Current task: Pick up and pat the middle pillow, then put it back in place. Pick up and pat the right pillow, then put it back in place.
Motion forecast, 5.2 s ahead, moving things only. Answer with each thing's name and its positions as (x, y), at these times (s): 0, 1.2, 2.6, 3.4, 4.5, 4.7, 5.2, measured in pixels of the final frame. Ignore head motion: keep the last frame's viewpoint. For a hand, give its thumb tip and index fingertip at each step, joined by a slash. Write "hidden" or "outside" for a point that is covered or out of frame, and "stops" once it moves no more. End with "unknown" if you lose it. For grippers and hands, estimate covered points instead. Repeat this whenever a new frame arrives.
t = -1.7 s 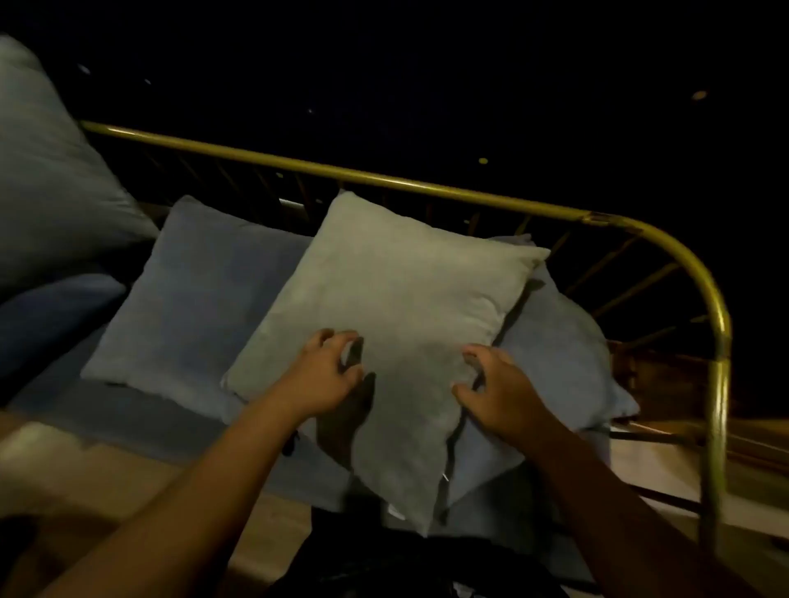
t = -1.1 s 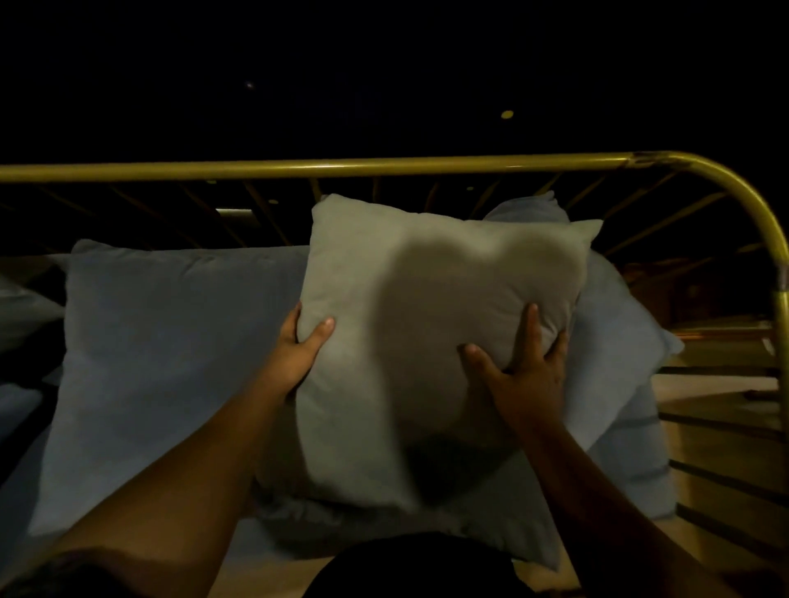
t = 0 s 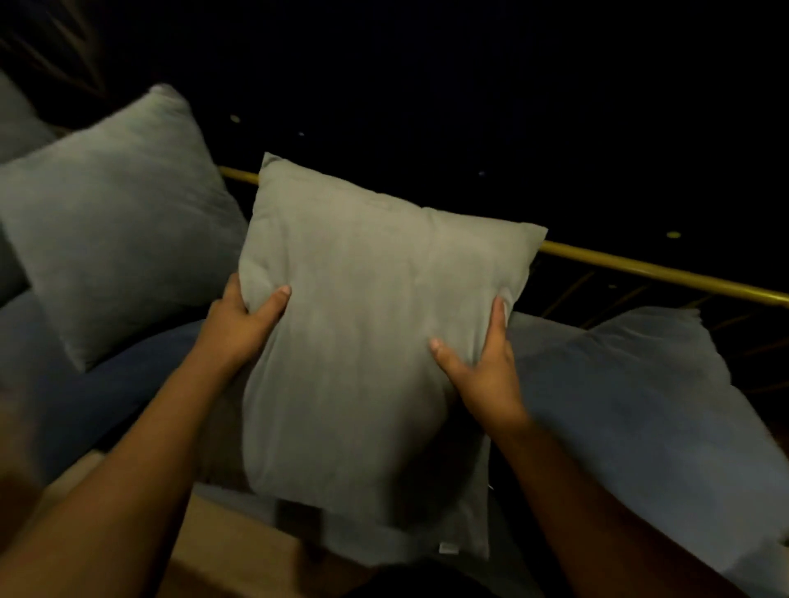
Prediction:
light gray-green pillow: (376, 345) (344, 355) (344, 355) (344, 355) (344, 355) (344, 355) (344, 325)
blue pillow: (653, 432) (653, 432) (650, 493) (668, 523) (668, 543) stops
left hand: (286, 286)/(251, 265) (597, 441)/(590, 415) (613, 429)/(575, 412) (696, 555)/(669, 479) (335, 311)/(329, 294) (280, 299)/(266, 281) (250, 268)/(220, 279)
right hand: (429, 342)/(500, 295) (659, 479)/(660, 470) outside outside (395, 331)/(403, 316) (353, 299)/(386, 265) (357, 290)/(423, 264)

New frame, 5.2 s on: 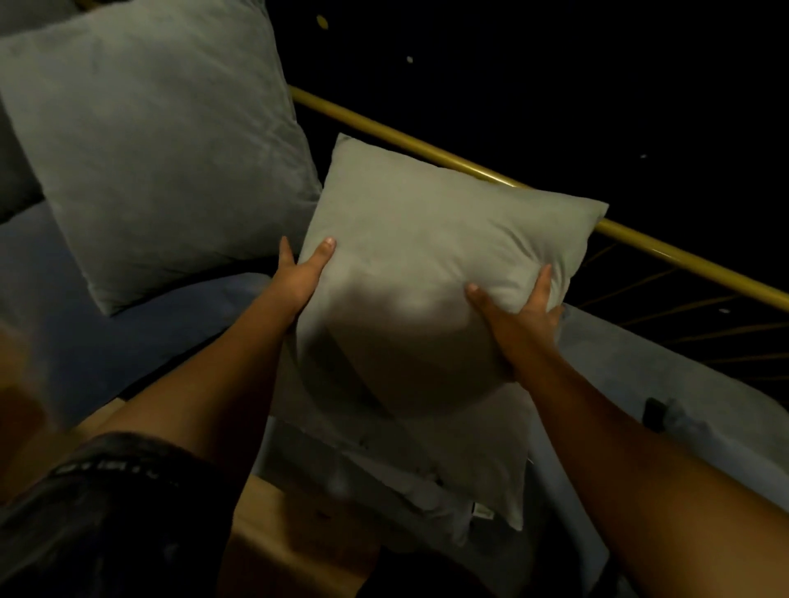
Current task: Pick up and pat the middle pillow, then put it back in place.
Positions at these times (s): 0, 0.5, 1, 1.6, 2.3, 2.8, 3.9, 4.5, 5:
light gray-green pillow: (425, 314) (466, 311) outside outside outside (695, 400) stops
blue pillow: (407, 493) (407, 493) (407, 493) (407, 493) (407, 493) (407, 493) (416, 356) (419, 353) (386, 391)
left hand: (333, 234)/(285, 237) (376, 295)/(332, 269) outside/(700, 298) outside outside outside (384, 322)/(348, 287) (371, 334)/(334, 294) (332, 369)/(301, 324)
right hand: (471, 287)/(551, 264) (576, 347)/(621, 328) outside outside outside outside (457, 362)/(516, 340) (452, 381)/(524, 356) (415, 416)/(488, 396)

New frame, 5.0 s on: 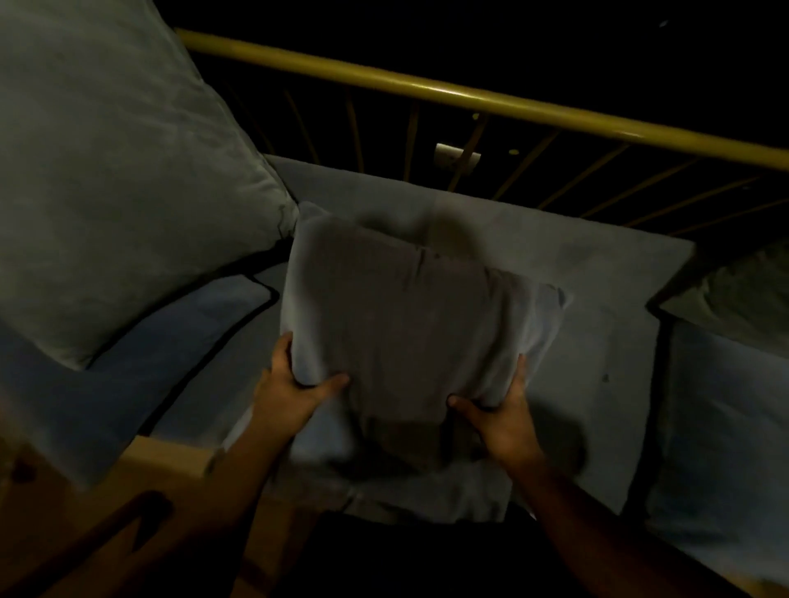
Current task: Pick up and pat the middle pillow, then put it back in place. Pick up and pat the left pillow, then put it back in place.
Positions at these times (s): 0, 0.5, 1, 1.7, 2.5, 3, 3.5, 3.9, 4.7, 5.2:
blue pillow: (404, 364) (395, 384) (379, 385) (374, 360) stops
gray pillow with white tag: (111, 179) (111, 179) (111, 179) (111, 179) (130, 155) (198, 62) (442, 66) (439, 155) (431, 160) (431, 160)
left hand: (347, 374)/(297, 327) (337, 413)/(293, 364) (332, 392)/(288, 334) (207, 258)/(179, 211) outside (38, 159)/outside (285, 139)/(205, 49) (347, 175)/(285, 108) (299, 198)/(278, 140) outside/(34, 307)
right hand: (446, 396)/(514, 349) (431, 410)/(503, 356) (404, 437)/(474, 381) (279, 267)/(292, 249) (53, 87)/outside (168, 60)/outside (480, 144)/(673, 27) (483, 199)/(594, 162) (446, 196)/(489, 141) (109, 313)/(133, 290)

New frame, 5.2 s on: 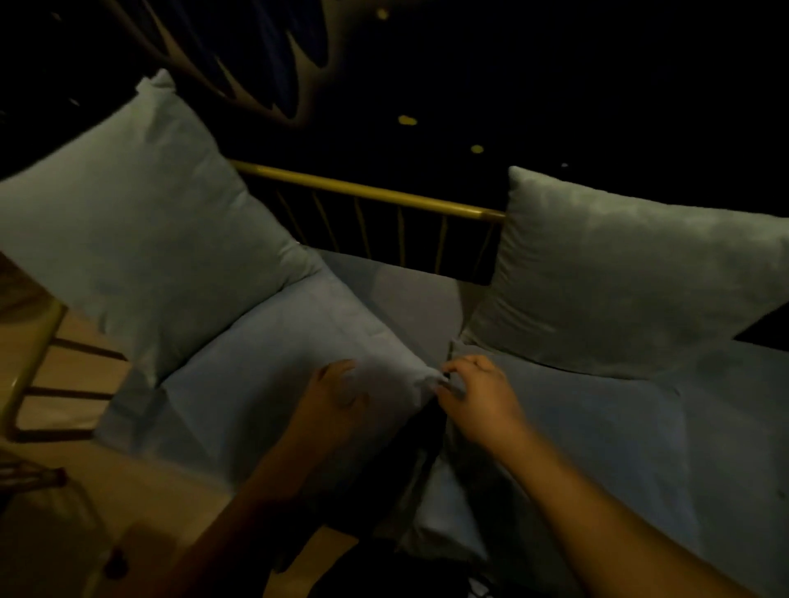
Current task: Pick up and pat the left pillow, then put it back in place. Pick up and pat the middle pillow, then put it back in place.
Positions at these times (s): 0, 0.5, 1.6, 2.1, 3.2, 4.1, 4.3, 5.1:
gray pillow with white tag: (148, 228) (148, 228) (165, 210) (333, 187) (604, 328) (605, 315) stops
blue pillow: (290, 388) (290, 388) (290, 388) (290, 388) (290, 388) (290, 388) (300, 382) (229, 395)
left hand: (372, 389)/(360, 379) (214, 312)/(195, 301) (78, 253)/(36, 272) (210, 240)/(154, 230) (536, 384)/(503, 346) (240, 414)/(213, 411) (238, 410)/(207, 420) (144, 420)/(101, 440)
right hand: (435, 387)/(436, 371) (277, 296)/(283, 282) (172, 192)/(193, 134) (357, 213)/(406, 120) (704, 394)/(758, 357) (309, 352)/(325, 321) (310, 349)/(327, 301) (214, 349)/(232, 296)

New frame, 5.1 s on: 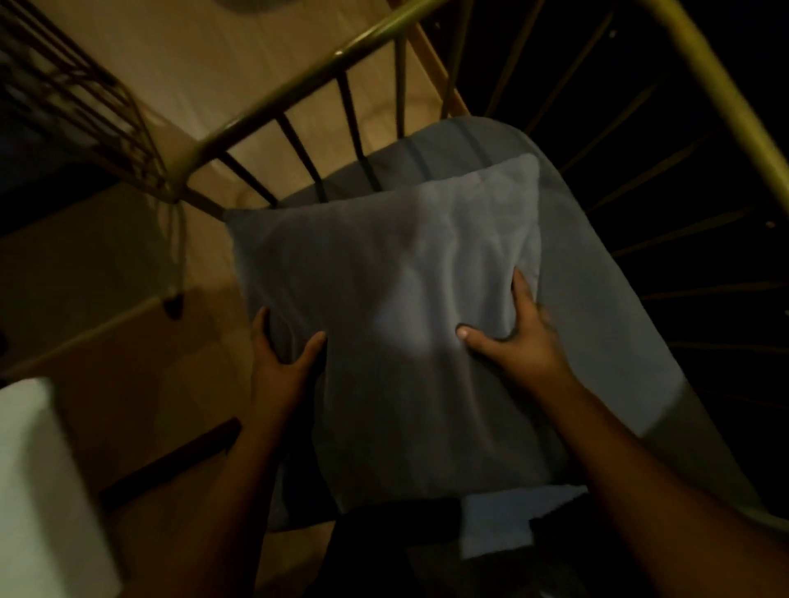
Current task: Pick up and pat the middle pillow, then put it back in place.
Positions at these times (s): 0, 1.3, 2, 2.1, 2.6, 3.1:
blue pillow: (401, 345) (384, 262) stops
left hand: (322, 328)/(264, 302) (651, 520)/(622, 433) outside outside outside outside
right hand: (459, 326)/(519, 261) (742, 572)/(766, 516) outside unknown

